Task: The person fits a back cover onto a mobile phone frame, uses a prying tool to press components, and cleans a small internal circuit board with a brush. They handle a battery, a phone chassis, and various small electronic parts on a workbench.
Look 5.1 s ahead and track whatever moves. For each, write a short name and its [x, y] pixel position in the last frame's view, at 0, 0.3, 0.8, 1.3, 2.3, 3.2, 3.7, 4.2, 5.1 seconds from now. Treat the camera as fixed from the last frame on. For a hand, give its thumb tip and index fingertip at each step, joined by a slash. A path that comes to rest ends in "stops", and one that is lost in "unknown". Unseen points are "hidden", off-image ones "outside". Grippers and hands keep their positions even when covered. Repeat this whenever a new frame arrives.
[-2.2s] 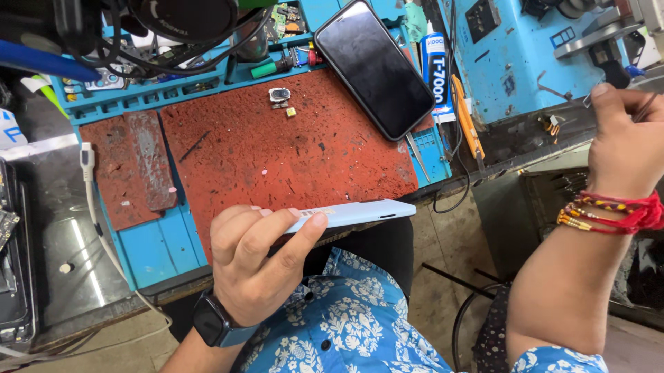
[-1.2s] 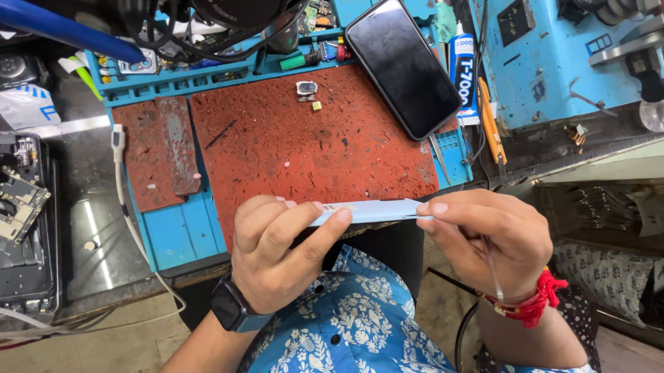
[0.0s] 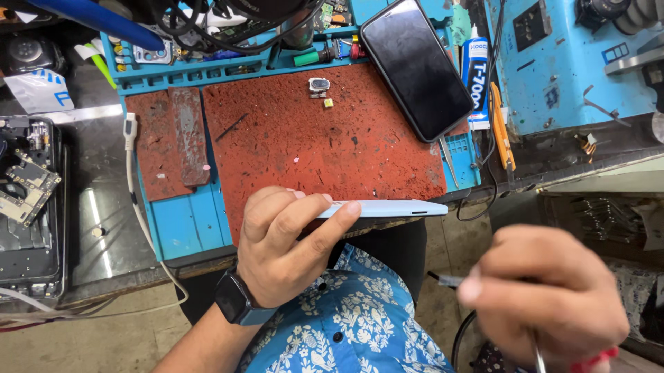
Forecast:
light blue SIM tray: [450, 281] [443, 250] hidden hidden hidden hidden hidden hidden hidden
metal tweezers: [537, 352] [554, 323] [469, 274] [437, 273] [442, 272] [441, 270] [443, 267] [411, 249] [425, 253]
right hand: [462, 284]/[466, 275] [465, 259]/[461, 229] [481, 239]/[437, 205] [425, 234]/[425, 205] [418, 217]/[425, 214] [416, 217]/[421, 217] [415, 230]/[423, 216] [422, 245]/[422, 225] [430, 243]/[425, 219]

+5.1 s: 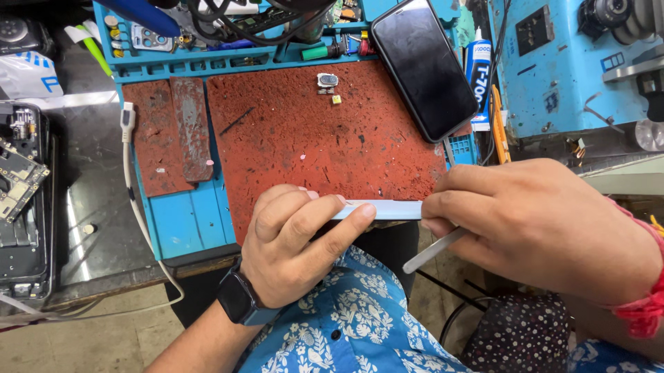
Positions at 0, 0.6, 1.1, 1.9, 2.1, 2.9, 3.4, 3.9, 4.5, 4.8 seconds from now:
light blue smartphone: [371, 210] [373, 210] [372, 211] [371, 209] [372, 210] [388, 210] [401, 228] [236, 186] [95, 69] [134, 77]
metal tweezers: [434, 250] [466, 255] [471, 275] [457, 266] [461, 268] [475, 246] [510, 250] [498, 205] [451, 91] [436, 83]
black smartphone in a case: [424, 69] [424, 69] [424, 69] [424, 69] [424, 69] [424, 69] [424, 69] [424, 69] [426, 61] [424, 55]
left hand: [344, 227]/[371, 211] [345, 229]/[373, 211] [347, 226]/[374, 211] [348, 224]/[374, 209] [347, 226]/[374, 209] [343, 242]/[337, 208] [332, 260]/[338, 231] [194, 235]/[183, 195] [41, 92]/[11, 59] [125, 112]/[48, 70]
right hand: [438, 240]/[434, 216] [450, 241]/[451, 210] [463, 234]/[451, 224] [445, 234]/[438, 217] [443, 229]/[444, 217] [445, 212]/[443, 195] [449, 214]/[466, 195] [442, 195]/[443, 168] [416, 107]/[462, 53] [404, 101]/[454, 45]

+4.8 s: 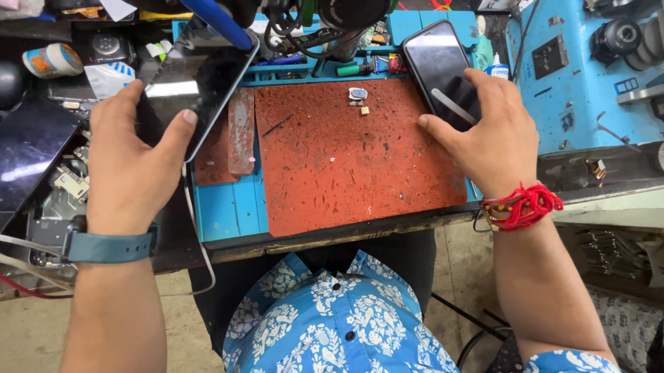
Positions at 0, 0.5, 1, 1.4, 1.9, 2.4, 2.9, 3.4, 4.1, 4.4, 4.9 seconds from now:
metal tweezers: [454, 107] [415, 120] [373, 190] [441, 192] [411, 217] [398, 210] [432, 216] [425, 229] [394, 210] [432, 214] [569, 133]
small square camera module: [357, 95] [357, 95] [359, 168] [357, 197] [351, 193] [356, 195] hidden hidden [370, 186] [388, 169] [396, 152]
phone circuit board: [71, 178] [71, 178] [71, 178] [71, 178] [71, 178] [71, 178] [71, 178] [71, 178] [71, 178] [104, 166] [206, 186]
left hand: [186, 118]/[132, 82] [231, 142]/[176, 92] [324, 209]/[321, 178] [361, 222]/[348, 189] [357, 212]/[343, 183] [355, 210]/[347, 186] [348, 205]/[349, 194] [342, 210]/[350, 193] [198, 191]/[187, 176] [131, 187]/[105, 168] [123, 197]/[107, 177]
right hand: [424, 122]/[471, 75] [404, 118]/[409, 96] [373, 183]/[366, 166] [478, 203]/[435, 196] [398, 227]/[419, 231] [384, 225]/[403, 228] [415, 223]/[431, 208] [423, 215]/[410, 208] [374, 189]/[378, 183] [394, 173]/[403, 173] [520, 148]/[514, 163]

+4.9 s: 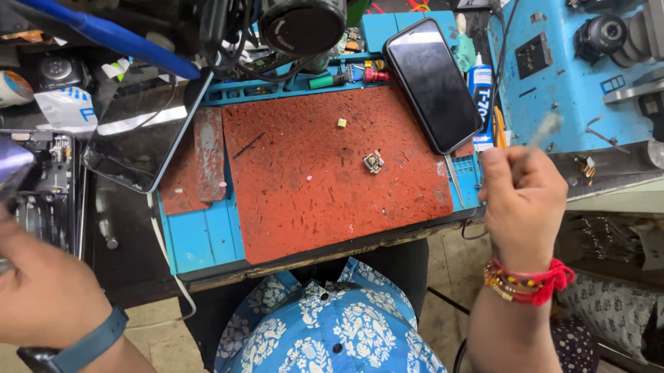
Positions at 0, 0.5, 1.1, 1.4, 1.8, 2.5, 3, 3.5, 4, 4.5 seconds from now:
metal tweezers: [537, 140] [512, 140] [486, 140] [470, 141] stops
black smartphone in a case: [433, 86] [433, 86] [433, 86] [433, 86] [433, 86] [433, 86] [434, 61] [423, 68] stops
phone circuit board: [172, 217] [293, 235] [337, 208] [335, 210] [338, 211] [336, 212] [332, 212] [332, 207] stops
white and grey toothbrush: [464, 44] [464, 44] [461, 20] [492, 17] [500, 38] [460, 66] [469, 63] [398, 238] [380, 242] [366, 250]
left hand: [83, 231]/[62, 214] [290, 289]/[299, 266] [337, 255]/[338, 209] [339, 249]/[319, 177] [340, 249]/[318, 174] [338, 250]/[321, 180] [336, 248]/[319, 180] [337, 244]/[312, 172] [334, 246]/[310, 171] [335, 250]/[311, 173]
right hand: [494, 151]/[491, 165] [492, 101]/[495, 97] [455, 19]/[472, 21] outside/[541, 1] outside/[557, 14] [411, 102]/[456, 39] [446, 81]/[462, 41] [406, 251]/[389, 221] [395, 278]/[382, 243] [388, 289]/[364, 246]

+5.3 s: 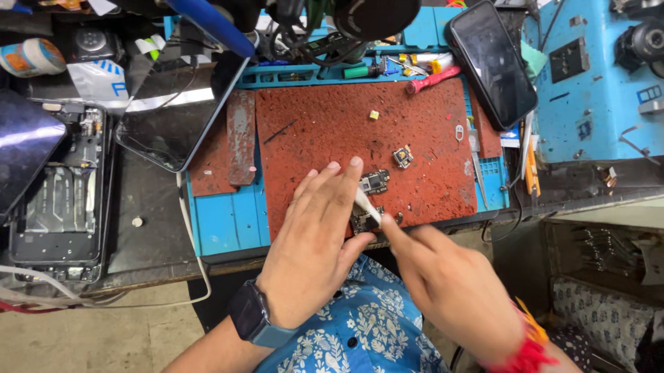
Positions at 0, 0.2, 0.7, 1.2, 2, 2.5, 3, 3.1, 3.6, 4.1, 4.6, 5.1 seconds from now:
black smartphone in a case: [492, 66] [492, 66] [492, 66] [492, 66] [497, 68] [518, 56] [509, 62] stops
white and grey toothbrush: [381, 220] [380, 237] [391, 232] [406, 237] [524, 18] [556, 15] [400, 228] [394, 220] [394, 227] [395, 232] [387, 225] [397, 241]
left hand: [369, 240]/[357, 157] [369, 242]/[359, 159] [370, 240]/[356, 159] [351, 236]/[367, 168] [363, 241]/[362, 166] [363, 239]/[361, 164] [372, 242]/[350, 157] [374, 242]/[350, 156] [372, 241]/[349, 158] [367, 242]/[356, 161] [381, 237]/[354, 164] [374, 250]/[352, 164]
right hand: [400, 260]/[384, 219] [402, 275]/[385, 231] [410, 271]/[393, 229] [439, 273]/[414, 235] [474, 68]/[513, 12] [502, 55]/[539, 15] [443, 260]/[406, 228] [431, 256]/[398, 225] [432, 261]/[398, 231] [424, 263]/[396, 229] [408, 274]/[391, 234] [416, 284]/[396, 240]

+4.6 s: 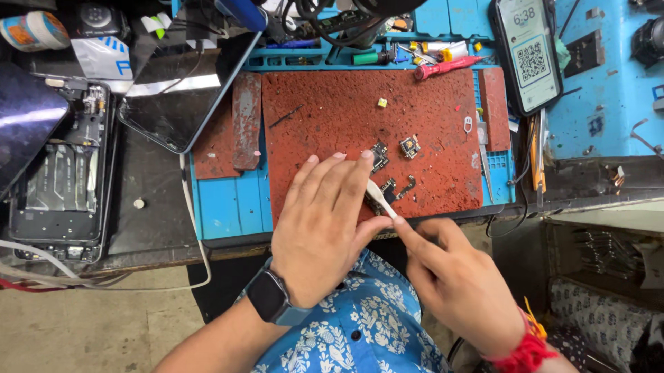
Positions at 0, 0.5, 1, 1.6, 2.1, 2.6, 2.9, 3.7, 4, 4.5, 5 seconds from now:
phone circuit board: [380, 178] [376, 180] [376, 179] [374, 181] [377, 181] [359, 187] [365, 202] [370, 203] [371, 205] [367, 206] [364, 205]
white and grey toothbrush: [394, 216] [404, 231] [389, 211] [384, 209] [409, 236] [389, 182] [397, 221] [383, 227] [385, 229] [384, 217] [414, 237]
left hand: [390, 226]/[366, 151] [382, 239]/[364, 151] [379, 233]/[357, 145] [380, 234]/[346, 144] [379, 232]/[364, 150] [382, 231]/[364, 154] [371, 230]/[345, 149] [368, 233]/[348, 144] [370, 234]/[348, 145] stops
right hand: [414, 264]/[399, 224] [422, 275]/[403, 230] [411, 259]/[392, 218] [408, 258]/[388, 212] [436, 280]/[415, 239] [401, 214]/[400, 173] [412, 260]/[404, 217] [405, 268]/[386, 229] [407, 271]/[386, 226] [402, 263]/[385, 220] [431, 280]/[419, 232]

